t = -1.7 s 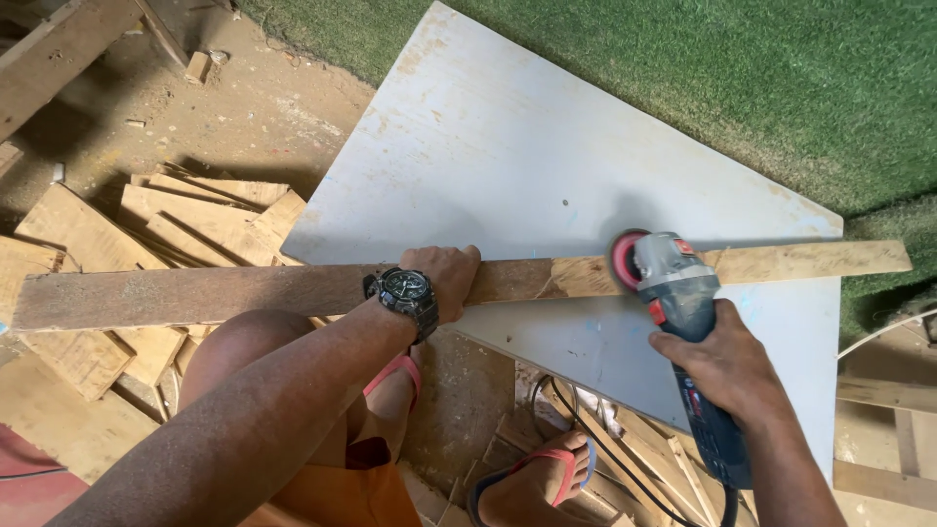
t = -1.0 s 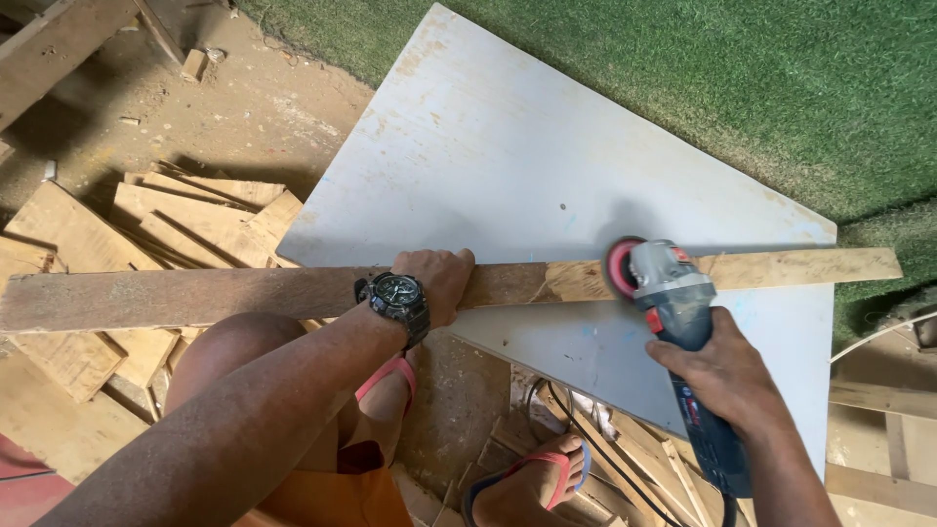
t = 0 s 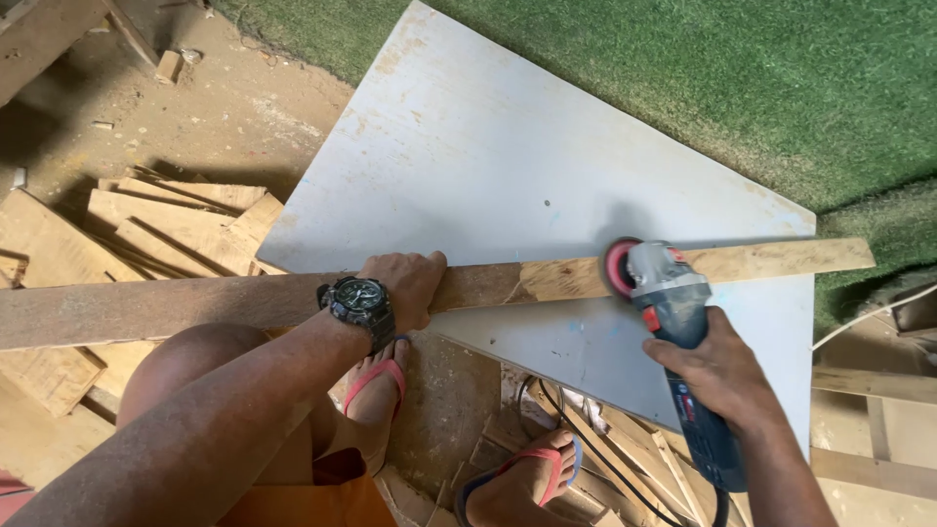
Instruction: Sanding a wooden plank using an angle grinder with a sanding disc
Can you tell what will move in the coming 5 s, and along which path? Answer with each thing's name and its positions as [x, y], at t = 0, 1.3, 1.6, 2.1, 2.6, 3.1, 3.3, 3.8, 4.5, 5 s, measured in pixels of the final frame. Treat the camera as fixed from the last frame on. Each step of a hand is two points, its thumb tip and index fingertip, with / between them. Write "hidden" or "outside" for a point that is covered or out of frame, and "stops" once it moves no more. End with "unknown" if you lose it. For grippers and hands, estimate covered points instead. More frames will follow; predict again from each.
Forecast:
blue angle grinder with pink disc: [687, 344] [741, 339] [729, 343] [748, 340] [682, 341] [709, 347] [678, 346] [696, 349] [707, 359] [711, 376]
right hand: [648, 342]/[679, 326] [704, 325]/[737, 319] [691, 329]/[728, 324] [706, 326]/[742, 324] [644, 342]/[677, 329] [670, 342]/[717, 326] [638, 349]/[677, 334] [654, 347]/[697, 329] [667, 355]/[710, 334] [671, 372]/[711, 357]

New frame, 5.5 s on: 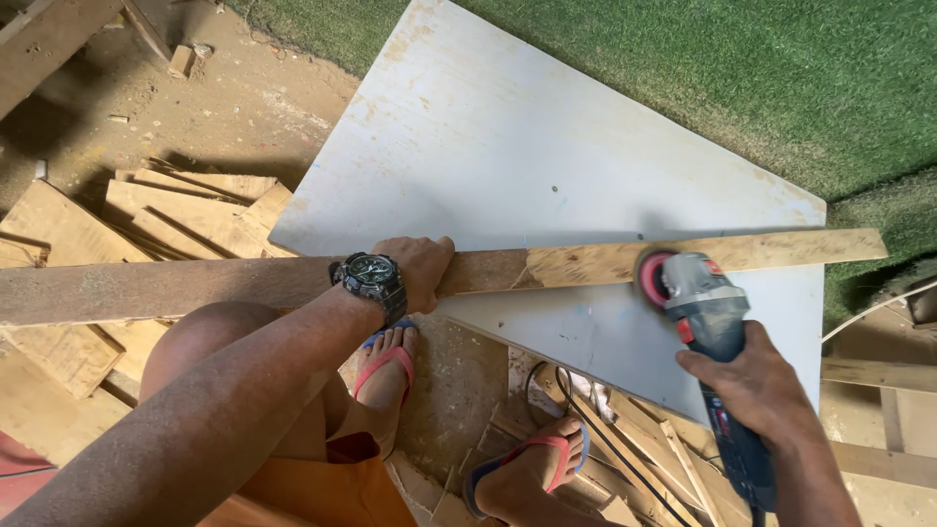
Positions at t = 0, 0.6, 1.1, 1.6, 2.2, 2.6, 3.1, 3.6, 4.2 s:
blue angle grinder with pink disc: [722, 360] [698, 358] [741, 353] [690, 360] [761, 341] [721, 347] [733, 352] [713, 354] [689, 354]
right hand: [680, 355]/[724, 341] [658, 361]/[702, 349] [698, 348]/[747, 337] [647, 363]/[690, 347] [718, 327]/[768, 327] [681, 345]/[720, 337] [690, 348]/[740, 331] [670, 351]/[711, 335] [649, 360]/[691, 347]

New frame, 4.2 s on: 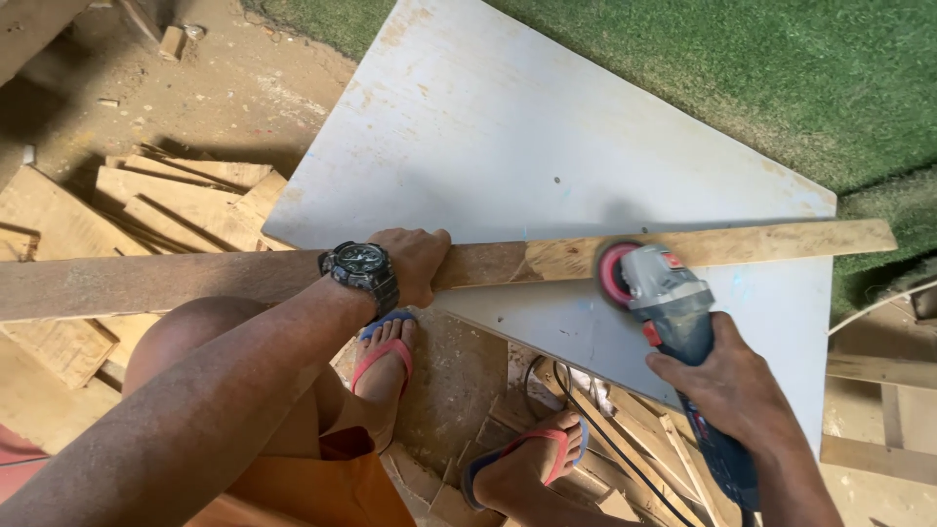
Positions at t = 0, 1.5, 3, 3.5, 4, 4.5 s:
blue angle grinder with pink disc: [693, 353] [639, 315] [738, 351] [774, 353] [726, 332] [735, 329]
right hand: [651, 358]/[694, 345] [598, 327]/[644, 303] [697, 345]/[743, 332] [732, 337]/[786, 335] [687, 326]/[732, 313] [693, 325]/[739, 311]

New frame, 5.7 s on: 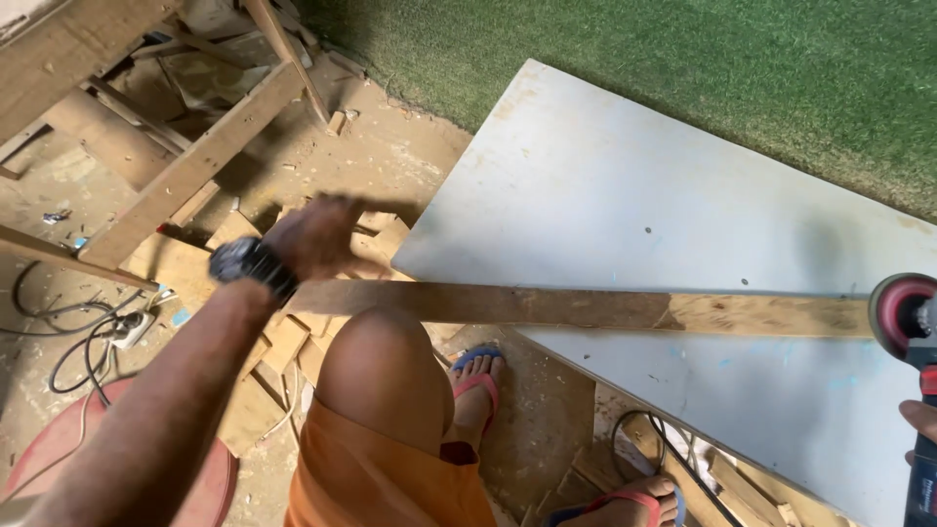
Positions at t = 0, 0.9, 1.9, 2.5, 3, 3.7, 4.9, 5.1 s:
blue angle grinder with pink disc: hidden [829, 415] [803, 421] [831, 436] [815, 435] [785, 412] [760, 401] [759, 396]
long narrow wooden plank: [603, 309] [731, 308] [750, 332] stops
left hand: [399, 272]/[381, 215] [474, 316]/[470, 268] [531, 349]/[533, 308] [531, 353]/[533, 310] [528, 350]/[531, 311] stops

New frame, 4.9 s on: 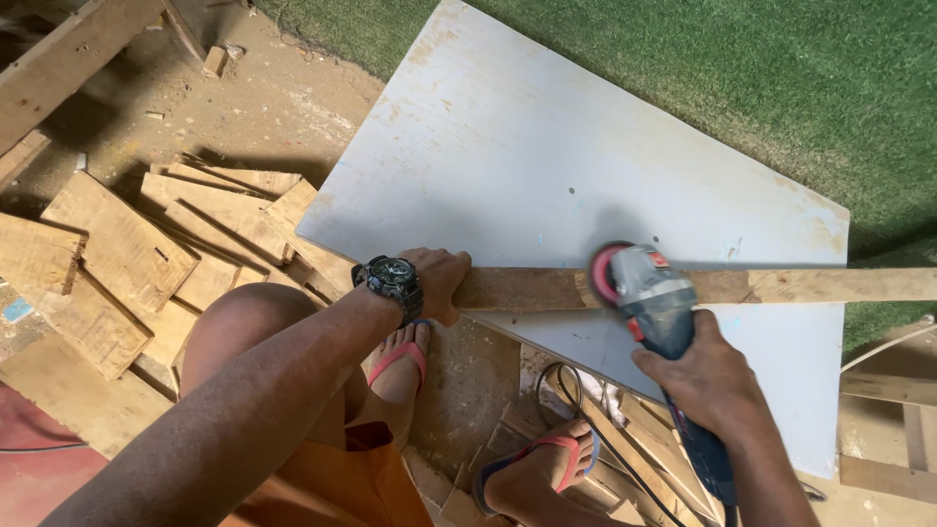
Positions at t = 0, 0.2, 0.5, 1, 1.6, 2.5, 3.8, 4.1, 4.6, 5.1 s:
blue angle grinder with pink disc: [674, 354] [672, 350] [724, 353] [673, 351] [696, 358] [709, 380] [732, 373] [779, 377] [731, 375] [772, 379]
right hand: [638, 354]/[681, 334] [637, 350]/[677, 320] [679, 346]/[732, 331] [635, 353]/[678, 328] [658, 357]/[699, 339] [669, 377]/[716, 360] [694, 365]/[737, 353] [736, 360]/[791, 354] [695, 371]/[733, 363] [729, 366]/[775, 354]

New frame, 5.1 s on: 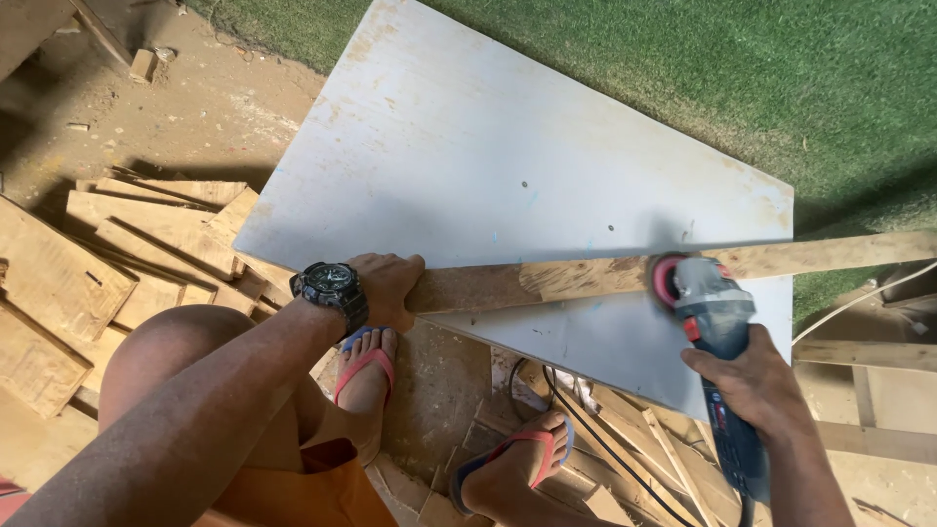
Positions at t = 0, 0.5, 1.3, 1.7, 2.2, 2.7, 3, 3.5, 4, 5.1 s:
blue angle grinder with pink disc: [725, 360] [750, 355] [744, 351] [757, 359] [780, 353] [743, 347] [778, 350] [712, 343] [733, 341] [681, 324]
right hand: [684, 352]/[728, 335] [709, 342]/[757, 333] [705, 342]/[749, 328] [719, 347]/[761, 333] [742, 334]/[792, 332] [709, 341]/[747, 330] [737, 333]/[789, 329] [677, 342]/[717, 330] [693, 340]/[739, 323] [647, 328]/[688, 309]

